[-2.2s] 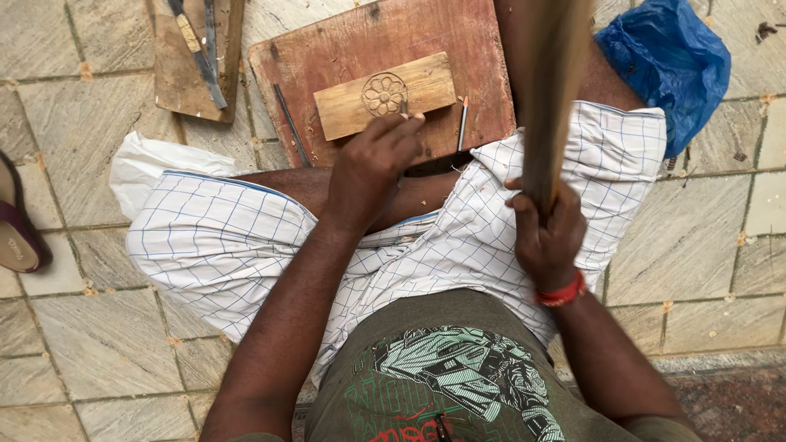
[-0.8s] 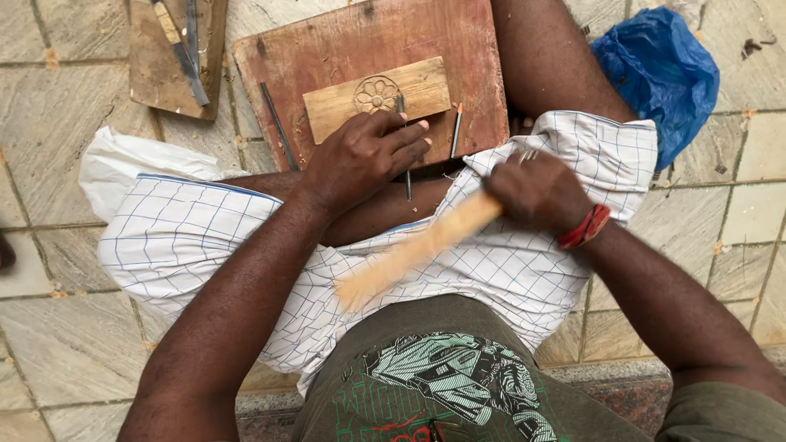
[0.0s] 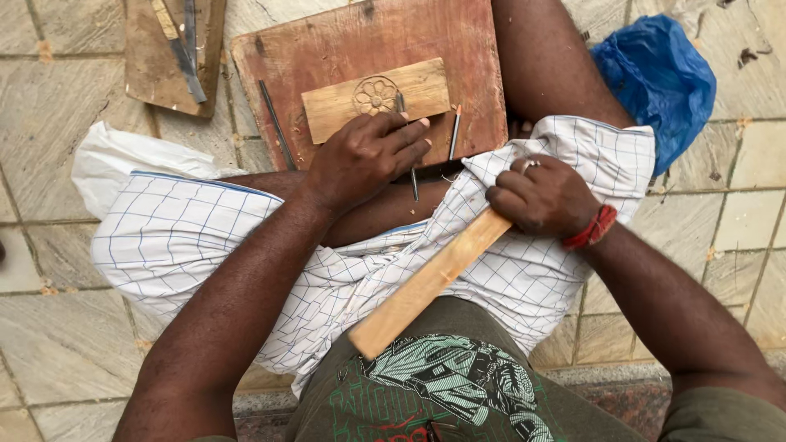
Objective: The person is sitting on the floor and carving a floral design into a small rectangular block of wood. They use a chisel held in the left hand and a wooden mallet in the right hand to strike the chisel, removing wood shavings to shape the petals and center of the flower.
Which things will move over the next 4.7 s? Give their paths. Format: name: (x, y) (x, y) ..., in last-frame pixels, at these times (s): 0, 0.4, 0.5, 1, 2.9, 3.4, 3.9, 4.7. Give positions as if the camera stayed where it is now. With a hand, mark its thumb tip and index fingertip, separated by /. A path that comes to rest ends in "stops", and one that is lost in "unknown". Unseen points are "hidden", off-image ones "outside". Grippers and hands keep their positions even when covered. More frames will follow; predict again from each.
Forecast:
wooden stick mallet: (440, 275) (429, 217) (439, 236) (604, 78) hidden hidden hidden (535, 77)
thin dark gouge chisel: (409, 150) (406, 148) (406, 148) (333, 48) (374, 60) (377, 59) (377, 61) (311, 66)
left hand: (399, 149)/(420, 139) (401, 145)/(424, 135) (402, 133)/(420, 124) (359, 59)/(348, 35) (382, 57)/(379, 41) (387, 62)/(380, 43) (395, 66)/(390, 55) (326, 70)/(321, 58)
right hand: (492, 195)/(500, 186) (490, 195)/(505, 178) (492, 193)/(509, 181) (542, 159)/(553, 154) unknown

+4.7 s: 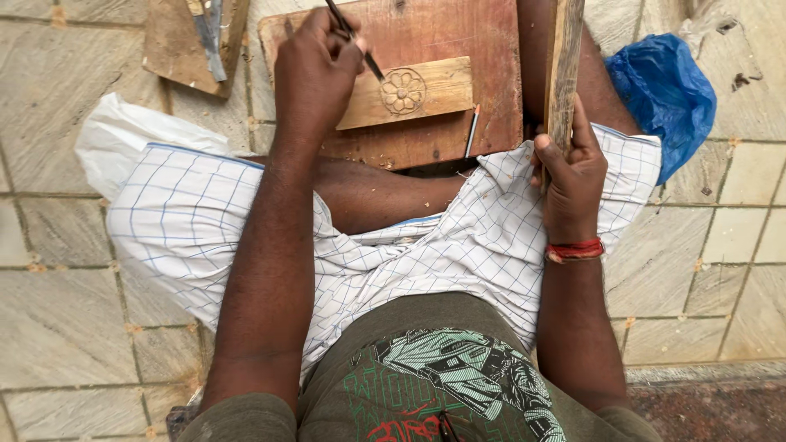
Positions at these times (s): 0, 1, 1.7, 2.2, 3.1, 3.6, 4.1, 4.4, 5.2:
wooden stick mallet: (565, 68) (535, 81) (521, 60) (515, 58) (503, 47) (503, 67) (501, 77) (499, 78) (498, 84)
thin dark gouge chisel: (352, 37) (356, 60) (299, 51) (257, 44) stops
narrow dark flat chisel: (296, 99) (296, 99) (296, 99) (296, 99) (275, 60) (341, 64) (328, 70) (331, 72) (344, 81)
left hand: (360, 46)/(355, 33) (352, 60)/(350, 46) (254, 75)/(248, 67) (202, 17)/(202, 16) (285, 81)/(275, 80) (354, 82)/(342, 59) (348, 73)/(343, 66) (351, 73)/(347, 67) (361, 81)/(368, 78)
right hand: (538, 137)/(569, 92) (514, 129)/(549, 86) (501, 134)/(525, 92) (495, 137)/(521, 95) (494, 134)/(510, 96) (489, 135)/(504, 95) (488, 137)/(505, 99) stops

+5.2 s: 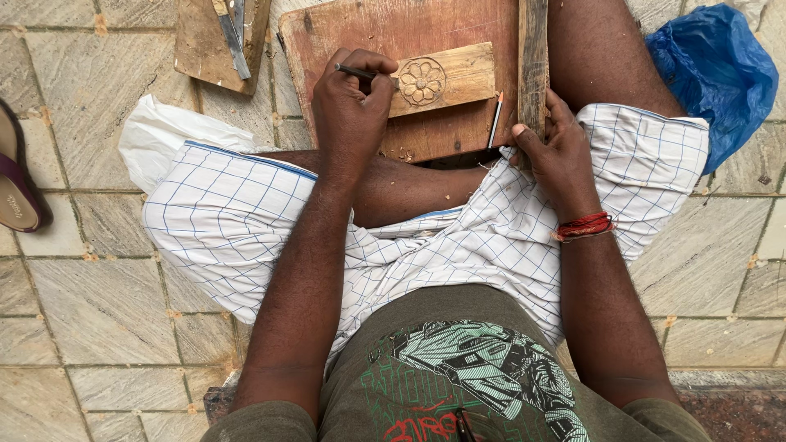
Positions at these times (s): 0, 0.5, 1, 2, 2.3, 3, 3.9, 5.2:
wooden stick mallet: (532, 68) (560, 64) (409, 56) (492, 77) (422, 65) (375, 63) (524, 88) (556, 90)
narrow dark flat chisel: (365, 75) (371, 72) (380, 67) (373, 65) hidden hidden (383, 75) (379, 75)
left hand: (383, 74)/(389, 70) (387, 70)/(394, 68) (391, 71)/(387, 71) (402, 74)/(394, 73) (404, 84)/(395, 63) (397, 97)/(392, 80) (406, 77)/(403, 74) (410, 77)/(405, 76)
right hand: (515, 128)/(535, 87) (544, 118)/(569, 73) (467, 140)/(465, 87) (506, 172)/(551, 114) (483, 157)/(491, 116) (468, 162)/(459, 119) (528, 177)/(579, 123) (543, 171)/(589, 126)

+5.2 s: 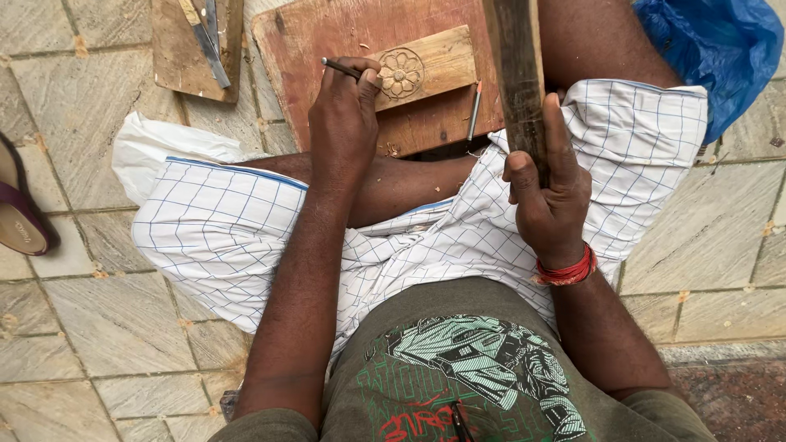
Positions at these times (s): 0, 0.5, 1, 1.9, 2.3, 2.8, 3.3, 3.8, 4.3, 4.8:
wooden stick mallet: (518, 71) (411, 78) (535, 64) (526, 50) (519, 51) (433, 48) (479, 30) (565, 29) (574, 33) (544, 41)
narrow dark flat chisel: (350, 72) (375, 90) (323, 75) (369, 38) (353, 47) (351, 37) (350, 37) (345, 34) (309, 63) (333, 80)
left hand: (374, 72)/(371, 71) (388, 89)/(372, 76) (350, 66)/(353, 54) (384, 49)/(384, 26) (379, 53)/(388, 35) (369, 55)/(378, 39) (367, 57)/(377, 45) (368, 56)/(371, 42) (336, 52)/(341, 42) (355, 63)/(354, 35)
right hand: (514, 156)/(555, 106) (474, 183)/(494, 155) (524, 144)/(564, 97) (516, 129)/(551, 82) (515, 127)/(551, 80) (460, 108)/(468, 58) (481, 99)/(505, 34) (515, 110)/(562, 53) (554, 107)/(595, 57) (535, 104)/(566, 57)

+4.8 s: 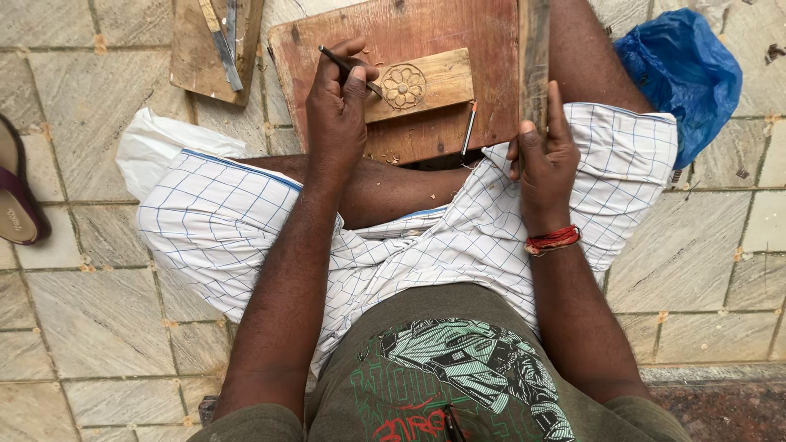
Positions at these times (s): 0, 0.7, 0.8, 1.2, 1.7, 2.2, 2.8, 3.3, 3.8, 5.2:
wooden stick mallet: (533, 68) (533, 52) (531, 39) (521, 40) (518, 38) (513, 32) (511, 39) (509, 39) (507, 38) (448, 74)
narrow dark flat chisel: (351, 71) (355, 71) (334, 55) (242, 11) (291, 45) stops
wide flat steel chisel: (230, 27) (230, 27) (230, 27) (230, 27) hidden hidden outside outside (288, 63) (320, 97)
left hand: (361, 71)/(362, 46) (375, 62)/(376, 63) (356, 58)/(358, 61) (301, 39)/(281, 47) outside outside (244, 4)/outside outside (315, 46)/(328, 38) (355, 96)/(360, 84)
right hand: (524, 123)/(552, 84) (531, 119)/(551, 85) (529, 118)/(549, 83) (517, 115)/(536, 79) (510, 116)/(530, 79) (508, 116)/(532, 79) (504, 119)/(528, 83) (501, 120)/(525, 85) (496, 124)/(521, 83) (467, 154)/(475, 115)

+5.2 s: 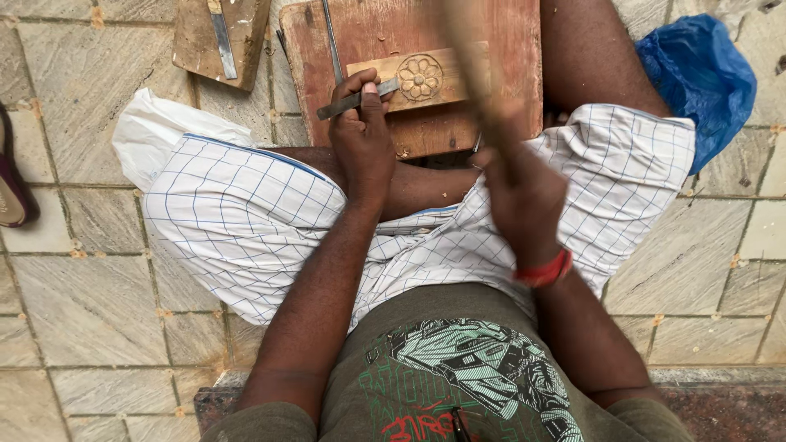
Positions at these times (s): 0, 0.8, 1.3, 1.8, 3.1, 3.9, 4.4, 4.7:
wooden stick mallet: (473, 68) (286, 124) (285, 110) (220, 148) (192, 181) (293, 118) (232, 197) (247, 197)
wide flat steel chisel: (359, 98) (353, 101) (356, 100) (390, 105) (355, 100) (358, 103) (376, 114) (347, 99)
left hand: (370, 89)/(374, 76) (359, 88)/(366, 78) (367, 91)/(370, 77) (401, 95)/(405, 77) (369, 94)/(373, 82) (370, 96)/(370, 84) (387, 101)/(396, 95) (359, 90)/(360, 78)
right hand: (489, 152)/(501, 112) (361, 200)/(321, 165) (360, 203)/(312, 167) (362, 217)/(310, 183) (323, 251)/(277, 219) (363, 191)/(324, 153) (368, 248)/(307, 220) (366, 256)/(306, 222)

